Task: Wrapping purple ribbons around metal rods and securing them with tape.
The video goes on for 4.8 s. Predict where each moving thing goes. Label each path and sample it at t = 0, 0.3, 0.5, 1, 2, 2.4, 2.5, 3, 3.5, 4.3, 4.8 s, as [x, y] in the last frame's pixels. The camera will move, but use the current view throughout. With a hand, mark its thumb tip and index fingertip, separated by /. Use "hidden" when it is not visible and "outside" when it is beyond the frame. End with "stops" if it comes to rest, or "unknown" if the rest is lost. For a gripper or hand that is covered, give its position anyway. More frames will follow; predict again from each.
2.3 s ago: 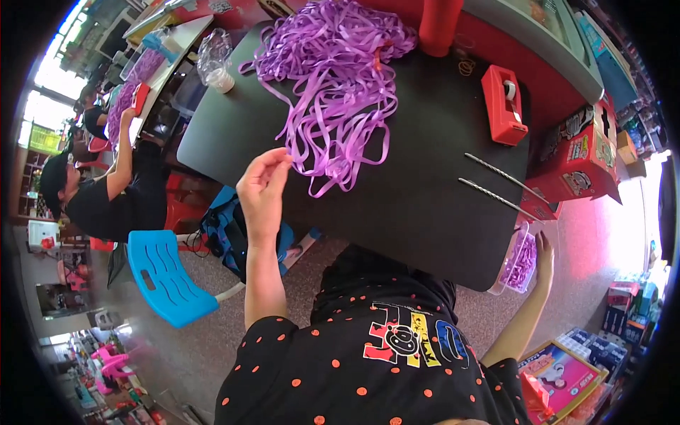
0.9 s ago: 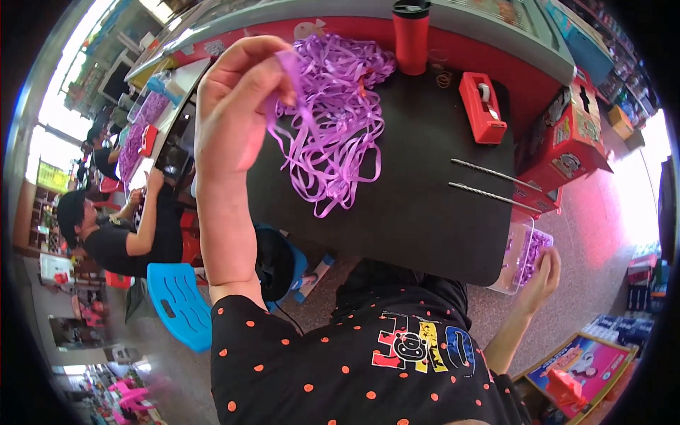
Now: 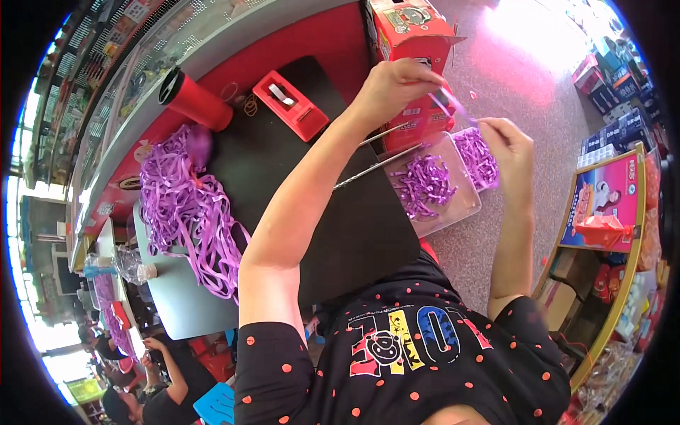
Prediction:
purple ribbon: [457, 107] [403, 124] [386, 130] [391, 137] [394, 150] [395, 166] [397, 166] [397, 176] [413, 193] [430, 207] [393, 102]
left hand: [436, 90]/[443, 83] [378, 114]/[383, 110] [367, 117]/[376, 108] [386, 136]/[387, 128] [382, 137]/[381, 134] unknown
right hand: [481, 126]/[478, 122] [413, 141]/[408, 142] [398, 141]/[394, 143] [392, 146]/[389, 148] [402, 159]/[400, 154] [409, 183]/[407, 182] [408, 189]/[406, 187] [413, 215]/[415, 210] [443, 259]/[446, 255] [477, 285]/[478, 282] [447, 28]/[399, 6]

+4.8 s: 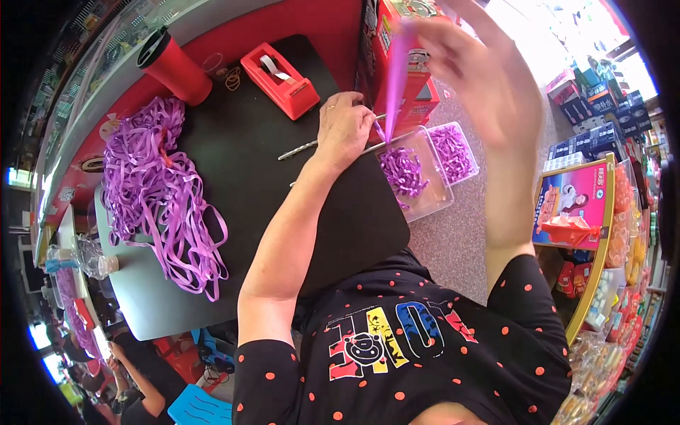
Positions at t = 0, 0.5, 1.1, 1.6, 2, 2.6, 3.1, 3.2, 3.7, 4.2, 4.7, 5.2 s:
purple ribbon: [395, 85] [357, 96] [388, 141] [396, 164] [403, 163] [372, 115] [377, 135] [380, 134] [380, 131] [383, 131] stops
left hand: [373, 118]/[370, 116] [369, 131]/[369, 118] [369, 128]/[374, 119] [367, 126]/[371, 118] [368, 127]/[371, 118] [366, 126]/[354, 93] [368, 115]/[356, 94] [370, 108]/[360, 93] [418, 180]/[429, 179] [386, 146]/[406, 139] [399, 143]/[405, 136] [398, 141]/[401, 135]
right hand: [489, 22]/outside [351, 25]/[335, 31] [392, 146]/[385, 139] [445, 207]/[431, 194] [469, 201]/[447, 184] [388, 57]/[364, 60] [408, 137]/[390, 135] [412, 147]/[398, 146] [403, 136]/[399, 132] [407, 128]/[403, 126] [297, 64]/[305, 74] [295, 67]/[305, 73]

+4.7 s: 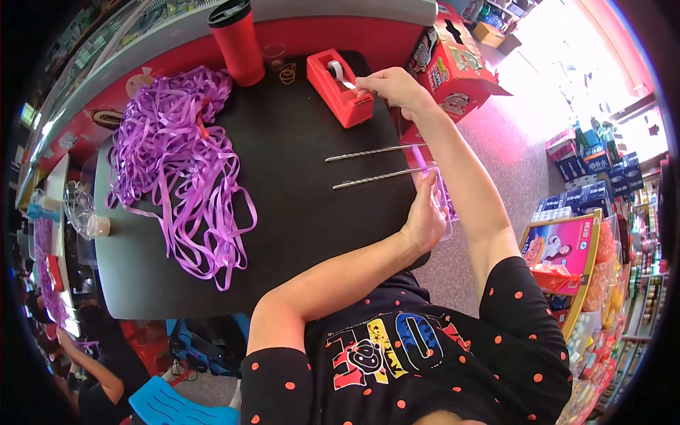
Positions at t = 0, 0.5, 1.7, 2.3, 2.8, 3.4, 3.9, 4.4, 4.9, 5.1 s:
piece of clear tape: hidden [352, 85] [364, 101] [425, 153] [442, 189] [446, 188] [444, 189] [416, 155] stops
left hand: [431, 171]/[429, 166] [430, 169]/[425, 165] [430, 168]/[445, 162] [437, 177]/[432, 170] [445, 187]/[415, 170] [444, 189]/[417, 168] [445, 187]/[415, 169] [448, 192]/[428, 169] stops
right hand: [356, 79]/[359, 90] [353, 81]/[360, 89] [366, 102]/[367, 106] [432, 147]/[426, 149] [449, 191]/[445, 186] [456, 187]/[447, 190] [449, 187]/[447, 187] [417, 155]/[419, 157] stops

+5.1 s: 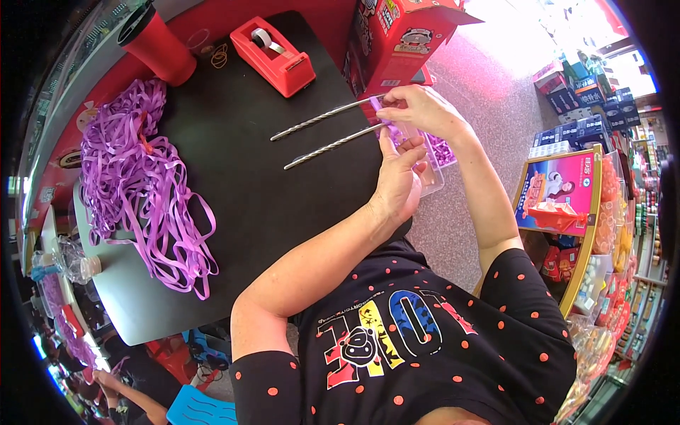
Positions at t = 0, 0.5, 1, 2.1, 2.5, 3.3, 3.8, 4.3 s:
left hand: [423, 149]/[398, 122] [420, 159]/[392, 128] [418, 160]/[390, 129] [416, 156]/[391, 127] [416, 160]/[394, 125] [417, 160]/[397, 123] [410, 152]/[394, 120] [409, 149]/[398, 118]
right hand: [383, 113]/[387, 107] [382, 117]/[365, 119] [382, 118]/[361, 122] [388, 116]/[376, 119] [395, 109]/[385, 119] [386, 119]/[381, 101] [386, 119]/[380, 96] [392, 112]/[386, 98]

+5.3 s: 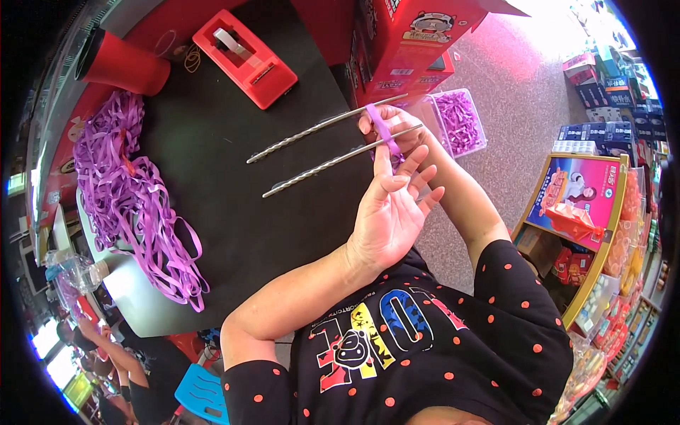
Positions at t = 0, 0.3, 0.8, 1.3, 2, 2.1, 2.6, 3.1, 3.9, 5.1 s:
purple ribbon: [382, 130] [381, 129] [381, 129] [378, 125] [381, 124] [380, 123] [382, 122] [383, 126] [384, 130] [399, 105]
left hand: [403, 176]/[398, 135] [401, 177]/[397, 136] [404, 179]/[396, 136] [408, 178]/[395, 132] [411, 178]/[401, 129] [409, 179]/[400, 129] [408, 178]/[400, 131] [406, 180]/[397, 134] [412, 175]/[396, 129] [422, 212]/[425, 159]
right hand: [381, 125]/[359, 129] [382, 126]/[361, 132] [380, 127]/[370, 131] [386, 121]/[376, 124] [409, 106]/[395, 114] [404, 107]/[394, 116] [391, 115]/[383, 119] [370, 129]/[368, 134] [381, 123]/[376, 117] [385, 92]/[382, 87]

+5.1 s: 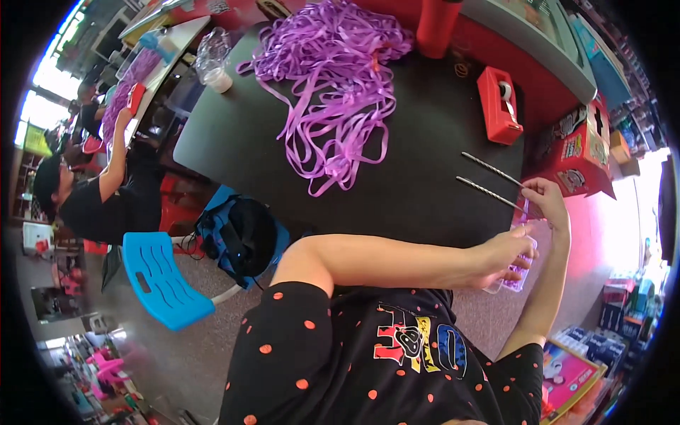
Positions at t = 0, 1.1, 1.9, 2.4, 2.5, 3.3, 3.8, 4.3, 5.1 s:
purple ribbon: hidden hidden hidden [334, 76] [323, 73] [502, 283] [557, 224] [520, 198] [533, 196]
left hand: [529, 253]/[536, 234] [333, 81]/[336, 75] [332, 78]/[336, 75] [335, 78]/[339, 70] [320, 79]/[323, 71] [537, 278]/[549, 264] [559, 213]/[561, 212] [527, 170]/[532, 174] [532, 184]/[538, 181]
right hand: [526, 191]/[525, 187] [467, 301]/[466, 299] [472, 290]/[471, 287] [469, 293]/[467, 290] [469, 293]/[467, 290] [542, 277]/[542, 257] [558, 237]/[557, 233] [519, 201]/[514, 199] [528, 205]/[525, 201]

